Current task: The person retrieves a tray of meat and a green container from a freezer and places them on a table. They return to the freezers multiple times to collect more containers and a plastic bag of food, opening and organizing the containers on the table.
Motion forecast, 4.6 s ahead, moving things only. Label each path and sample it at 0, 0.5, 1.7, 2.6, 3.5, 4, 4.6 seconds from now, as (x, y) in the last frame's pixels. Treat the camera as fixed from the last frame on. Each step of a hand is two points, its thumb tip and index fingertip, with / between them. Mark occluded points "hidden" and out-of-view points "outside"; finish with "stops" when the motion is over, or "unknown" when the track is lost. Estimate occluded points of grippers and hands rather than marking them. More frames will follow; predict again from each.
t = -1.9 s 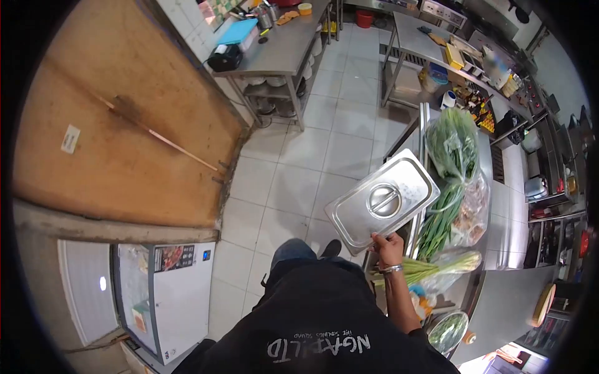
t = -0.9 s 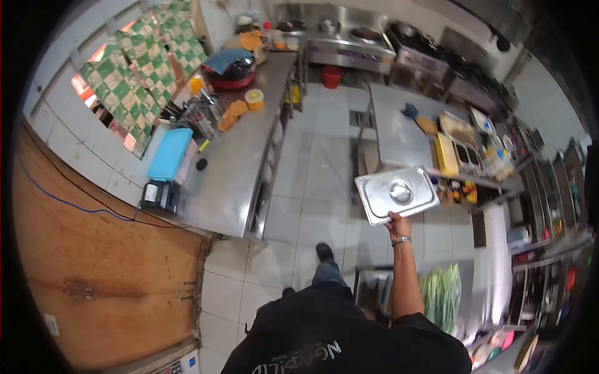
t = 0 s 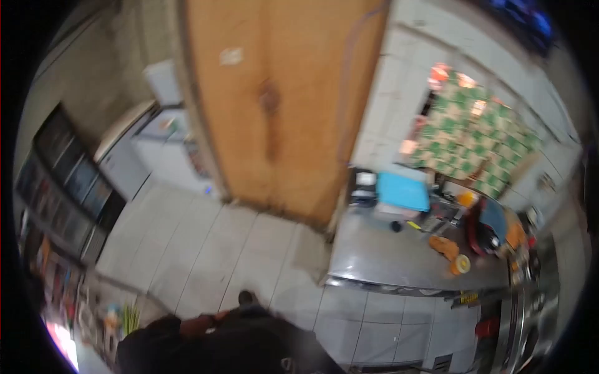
green plastic container: hidden hidden hidden (152, 123) hidden hidden (171, 117)
green plastic lid: hidden hidden hidden (157, 110) (166, 114) (168, 114) (161, 116)
left hand: (246, 307)/(245, 311) (198, 305)/(205, 309) (145, 227)/(146, 230) (127, 150)/(126, 153) (142, 134)/(137, 134) (142, 138)/(136, 138) unknown
right hand: (402, 342)/(407, 344) (285, 287)/(291, 282) (180, 172)/(181, 172) (162, 133)/(162, 137) (174, 126)/(180, 129) (170, 130)/(175, 128) (168, 121)/(168, 125)

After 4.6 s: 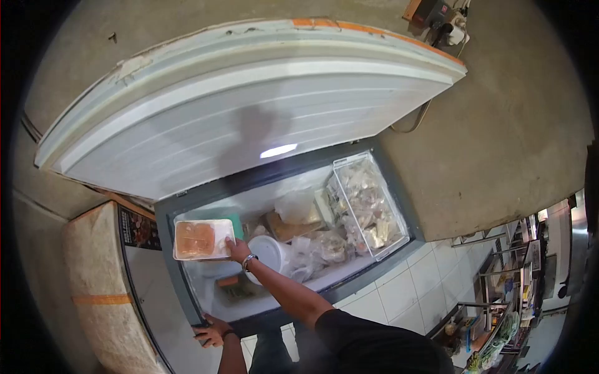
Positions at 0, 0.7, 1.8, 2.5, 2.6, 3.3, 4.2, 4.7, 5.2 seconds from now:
white tray of meat: (203, 239) (202, 295) (201, 313) (233, 304) (250, 309) outside outside outside outside
green plastic container: (227, 223) (234, 274) (248, 258) (296, 267) (305, 278) outside outside hidden hidden
green plastic lid: (209, 243) (225, 280) (241, 279) (287, 288) (298, 298) outside outside hidden hidden
right hand: (226, 236)/(227, 240) (226, 294)/(228, 295) (418, 18)/(431, 30) (310, 310)/(313, 245) (318, 315)/(323, 258) outside unknown

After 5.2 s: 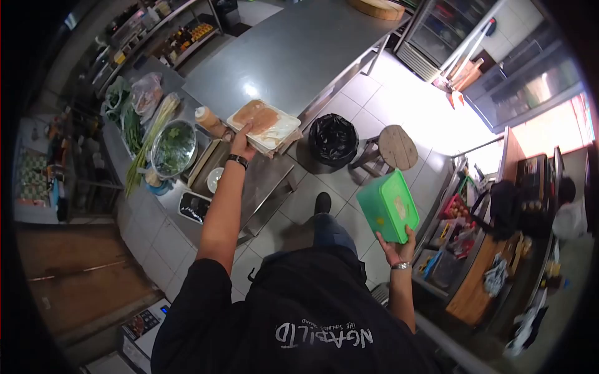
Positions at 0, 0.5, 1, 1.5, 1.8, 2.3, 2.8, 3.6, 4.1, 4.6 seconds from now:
white tray of meat: (264, 124) (257, 115) (256, 111) (258, 110) (258, 110) (258, 110) (258, 110) (258, 110) (258, 110) hidden
green plastic container: (378, 208) (342, 79) (231, 65) (217, 78) (219, 78) (216, 82) (208, 76) (209, 77) (209, 77) hidden
green plastic lid: (401, 206) (357, 63) (224, 43) (200, 47) (201, 52) (212, 43) outside outside hidden hidden
left hand: (251, 119)/(258, 118) (249, 114)/(237, 111) (252, 131)/(230, 125) (233, 71)/(206, 72) (228, 75)/(192, 80) (227, 84)/(203, 85) (227, 78)/(194, 89) (271, 154)/(254, 160) (344, 305)/(345, 311) (366, 287)/(369, 287)
right hand: (409, 224)/(399, 215) (372, 75)/(353, 83) (238, 49)/(238, 58) (209, 51)/(226, 33) (212, 62)/(220, 54) (214, 60)/(214, 53) (281, 8)/(280, 12) (284, 116)/(297, 117) (280, 216)/(277, 206) (246, 291)/(241, 282)

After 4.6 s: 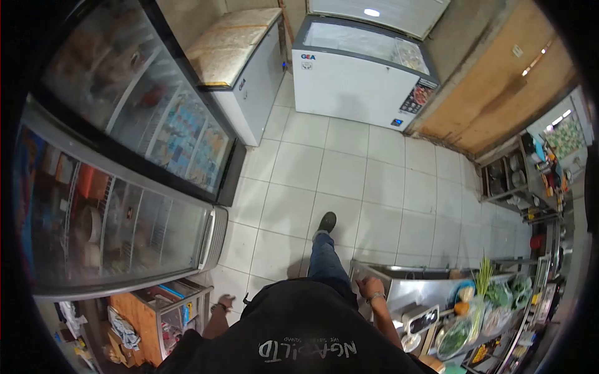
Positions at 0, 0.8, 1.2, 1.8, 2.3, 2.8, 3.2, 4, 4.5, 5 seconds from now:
large clear container of yellow pieces: hidden hidden (325, 46) (325, 46) (325, 46) (330, 42) (341, 44) (307, 52) stops
large translucent lid: hidden hidden (325, 44) (325, 44) (325, 44) (330, 40) (340, 42) (307, 50) stops
small clear container of pink meat: hidden hidden hidden hidden hidden hidden hidden hidden (325, 51) (303, 90)
light blue lid: hidden (320, 54) (320, 54) (320, 54) (320, 54) (320, 54) (320, 54) (320, 54) (327, 46) (393, 73)
left hand: (239, 299)/(235, 295) (273, 175)/(268, 171) (257, 133)/(252, 131) (300, 36)/(292, 42) (299, 39)/(292, 43) (300, 39)/(292, 43) (300, 38)/(293, 42) (299, 45)/(295, 52) (298, 47)/(294, 54) (299, 47)/(300, 52)
right hand: (356, 277)/(363, 280) outside (358, 55)/(366, 56) (355, 43)/(359, 46) (338, 50)/(343, 56) (341, 44)/(343, 50) (357, 49)/(360, 52) (328, 56)/(331, 62) (335, 48)/(334, 54) (394, 80)/(399, 86)

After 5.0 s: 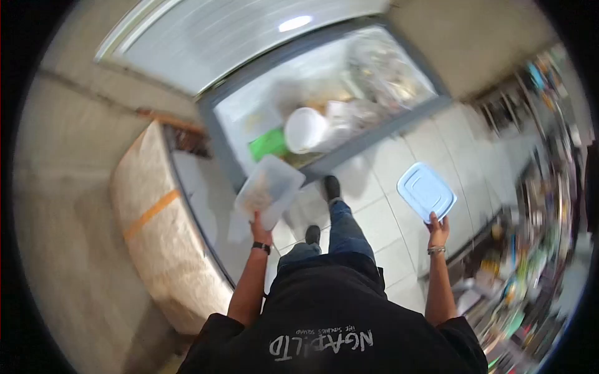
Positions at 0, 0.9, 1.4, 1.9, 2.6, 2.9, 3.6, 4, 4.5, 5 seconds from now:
large clear container of yellow pieces: (270, 192) (433, 287) (450, 362) (470, 366) (488, 356) (489, 357) (487, 357) (486, 357) (488, 359) (492, 361)
large translucent lid: (270, 191) (433, 287) (451, 363) (471, 365) (487, 355) (488, 356) (486, 355) (486, 356) (487, 357) (491, 360)
small clear container of pink meat: (310, 246) (357, 359) outside outside (498, 336) (503, 333) (500, 328) (502, 331) (506, 331) (506, 331)
light blue lid: (427, 193) (355, 365) outside outside (500, 339) (508, 331) (507, 325) (508, 329) (512, 337) (490, 365)
left hand: (255, 208)/(258, 202) (423, 283)/(418, 276) (454, 354)/(447, 352) (473, 358)/(471, 354) (485, 358)/(481, 354) (485, 362)/(482, 355) (480, 360)/(478, 354) (479, 361)/(478, 354) (483, 363)/(480, 356) (491, 359)/(489, 354)
right hand: (434, 212)/(438, 206) (352, 370)/(348, 365) outside outside (496, 344)/(495, 342) (505, 335)/(501, 336) (504, 331)/(499, 334) (506, 335)/(503, 336) (508, 346)/(507, 343) (492, 368)/(490, 365)

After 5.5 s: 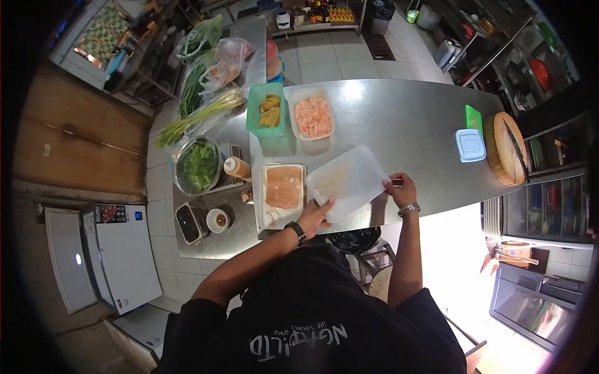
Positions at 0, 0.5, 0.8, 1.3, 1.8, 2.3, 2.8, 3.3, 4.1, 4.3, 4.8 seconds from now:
large clear container of yellow pieces: (347, 184) (343, 186) (345, 184) (342, 181) (338, 182) (376, 145) (346, 114) (209, 267) hidden hidden hidden
large translucent lid: (347, 182) (343, 184) (345, 180) (437, 140) (474, 166) (474, 166) (474, 166) hidden hidden hidden hidden
left hand: (330, 193)/(329, 194) (336, 202)/(331, 210) (335, 203)/(333, 211) (319, 195)/(329, 215) (336, 223)/(333, 236) (244, 272)/(251, 277) (259, 308)/(269, 310) (258, 330)/(260, 329) (114, 371)/(119, 372) (99, 354)/(101, 355) (95, 320)/(97, 320)
right hand: (385, 179)/(392, 175) (375, 176)/(390, 171) (379, 166)/(388, 166) (448, 172)/(444, 167) (400, 174)/(402, 166) (403, 159)/(405, 147) (377, 112)/(382, 99) (191, 286)/(182, 279) (196, 264)/(196, 262) (164, 260)/(165, 259) (138, 262)/(138, 261)

